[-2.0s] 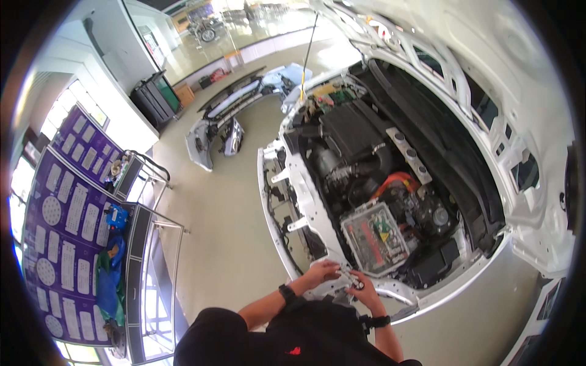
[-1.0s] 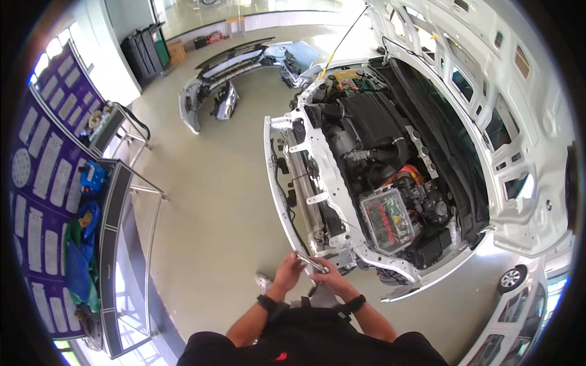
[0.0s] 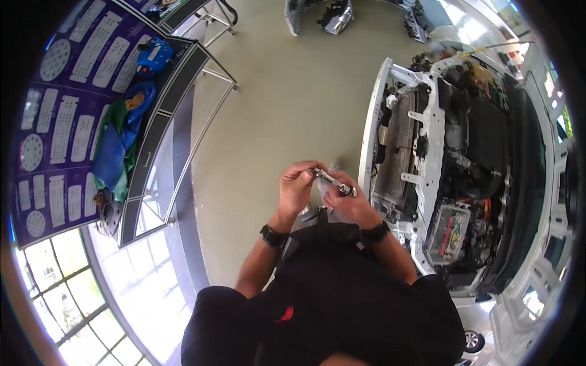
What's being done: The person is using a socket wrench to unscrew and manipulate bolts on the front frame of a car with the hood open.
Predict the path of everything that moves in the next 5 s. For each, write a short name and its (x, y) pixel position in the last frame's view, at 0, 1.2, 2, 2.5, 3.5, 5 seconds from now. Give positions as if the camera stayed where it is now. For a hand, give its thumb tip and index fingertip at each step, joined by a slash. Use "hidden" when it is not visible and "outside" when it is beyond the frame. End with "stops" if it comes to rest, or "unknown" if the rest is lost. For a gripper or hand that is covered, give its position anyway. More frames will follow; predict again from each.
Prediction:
ratchet socket wrench with black handle: (344, 189) (333, 51) (317, 47) (326, 47) (327, 48) hidden
small metal bolt: (316, 171) (317, 35) (341, 55) (355, 69) (361, 49) (406, 14)
left hand: (308, 172)/(314, 165) (321, 31)/(336, 41) (346, 74)/(343, 71) (353, 73)/(352, 69) (326, 52)/(322, 62) (318, 26)/(314, 31)
right hand: (341, 196)/(330, 172) (329, 55)/(330, 45) (357, 58)/(350, 76) (367, 60)/(362, 76) (363, 51)/(358, 48) (410, 16)/(408, 15)

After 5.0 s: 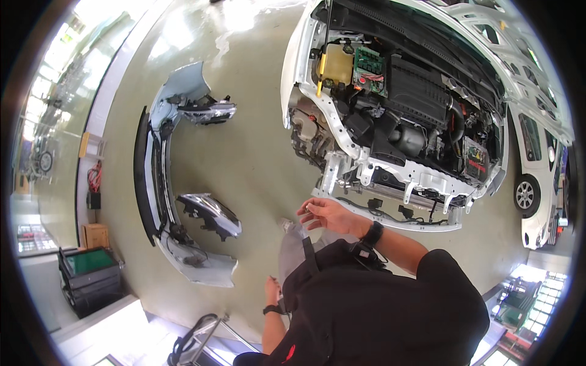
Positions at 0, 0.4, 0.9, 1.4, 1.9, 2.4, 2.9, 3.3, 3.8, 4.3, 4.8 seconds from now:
small metal bolt: (305, 210) (301, 180) (300, 119) (319, 109) (335, 103) (340, 101) (361, 94) stops
left hand: (266, 273)/(273, 276) (230, 241)/(237, 247) (239, 235)/(245, 242) (225, 196)/(232, 204) (226, 196)/(233, 205) (233, 210)/(240, 219) (235, 215)/(242, 225) (236, 215)/(242, 225) (237, 213)/(244, 223) (237, 211)/(243, 221) (237, 202)/(242, 213)
right hand: (311, 206)/(305, 206) (310, 178)/(305, 171) (308, 120)/(301, 118) (325, 106)/(319, 111) (344, 101)/(337, 105) (346, 100)/(343, 100) (365, 91)/(363, 95) (365, 89)/(366, 91) (360, 91)/(363, 91) stops

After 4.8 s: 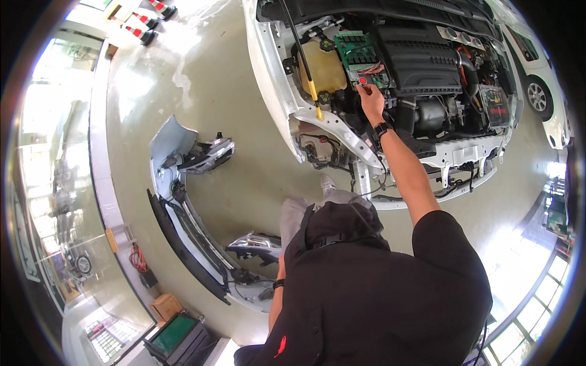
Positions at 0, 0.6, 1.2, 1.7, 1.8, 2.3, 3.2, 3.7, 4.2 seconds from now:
ratchet socket wrench with black handle: hidden hidden hidden (259, 214) (267, 210) (306, 186) (429, 276) (467, 285) (489, 249)
left hand: (285, 244)/(294, 251) (284, 240)/(292, 248) (276, 234)/(281, 244) (266, 199)/(261, 209) (265, 192)/(258, 201) (306, 188)/(300, 192) (458, 274)/(447, 269) (492, 265)/(486, 263) (489, 218)/(487, 222)
right hand: (361, 86)/(366, 88) (364, 85)/(366, 87) (364, 131)/(361, 137) (379, 240)/(374, 245) (367, 260)/(364, 263) (361, 266)/(358, 265) (431, 277)/(429, 270) (469, 289)/(470, 285) (504, 250)/(503, 249)

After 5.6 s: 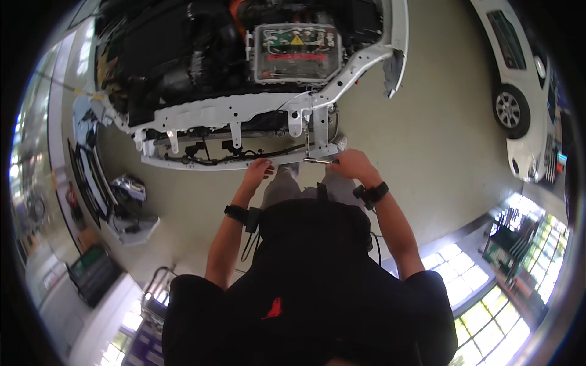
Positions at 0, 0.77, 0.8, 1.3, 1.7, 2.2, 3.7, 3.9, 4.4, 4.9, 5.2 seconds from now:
ratchet socket wrench with black handle: (319, 161) (323, 138) stops
left hand: (264, 162)/(269, 163) (285, 200)/(290, 198) (285, 199)/(289, 197) (278, 194)/(281, 194) (268, 197)/(272, 194) (266, 197)/(269, 194) (282, 200)/(284, 198) (285, 197)/(287, 197) (286, 195)/(288, 195) (292, 191)/(293, 188) (300, 150)/(301, 146)
right hand: (333, 162)/(342, 160) (333, 137)/(339, 136) (333, 137)/(339, 136) (330, 138)/(336, 138) (327, 141)/(332, 140) (331, 142)/(336, 138) (331, 143)/(329, 136) (333, 142)/(332, 135) (327, 138)/(327, 132) (327, 140)/(328, 136) (330, 139)/(331, 132)

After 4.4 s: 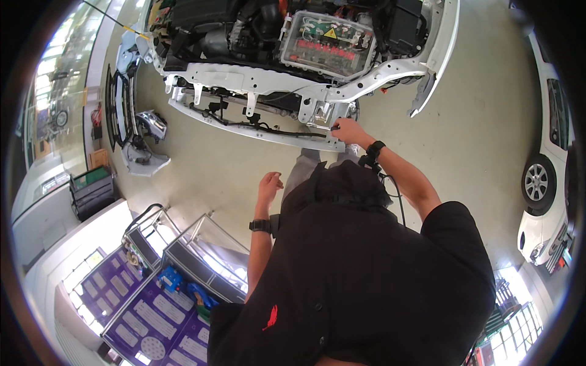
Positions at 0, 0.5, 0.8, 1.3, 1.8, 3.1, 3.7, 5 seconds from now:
ratchet socket wrench with black handle: (324, 127) (324, 127) (327, 128) (329, 131) (333, 130) (326, 126) (341, 135) (332, 129)
left hand: (279, 171)/(282, 172) (286, 169)/(289, 167) (305, 133)/(309, 130) (314, 121)/(320, 118) (310, 117)/(319, 117) (328, 128)/(323, 127) (316, 118)/(323, 118) (316, 113)/(328, 114)
right hand: (334, 130)/(337, 125) (334, 131)/(337, 129) (337, 132)/(342, 126) (336, 137)/(342, 132) (344, 138)/(351, 135) (322, 127)/(336, 127) (356, 144)/(366, 141) (340, 132)/(350, 130)

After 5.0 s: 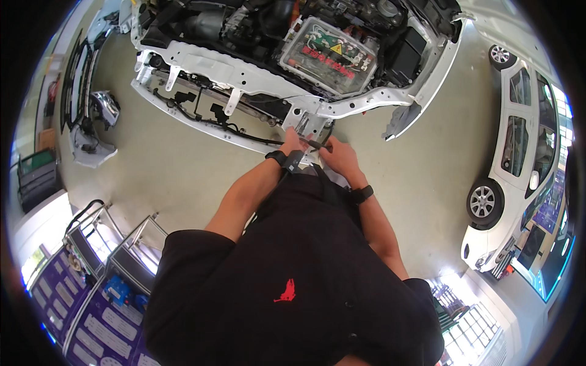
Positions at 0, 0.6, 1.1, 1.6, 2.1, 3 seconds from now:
left hand: (294, 123)/(304, 125) (298, 121)/(306, 126) (303, 122)/(308, 128) (307, 123)/(309, 128) stops
right hand: (325, 149)/(333, 148) (319, 150)/(326, 145) (328, 158)/(333, 153) (330, 157)/(333, 150) (316, 140)/(320, 133) (335, 152)/(339, 148)

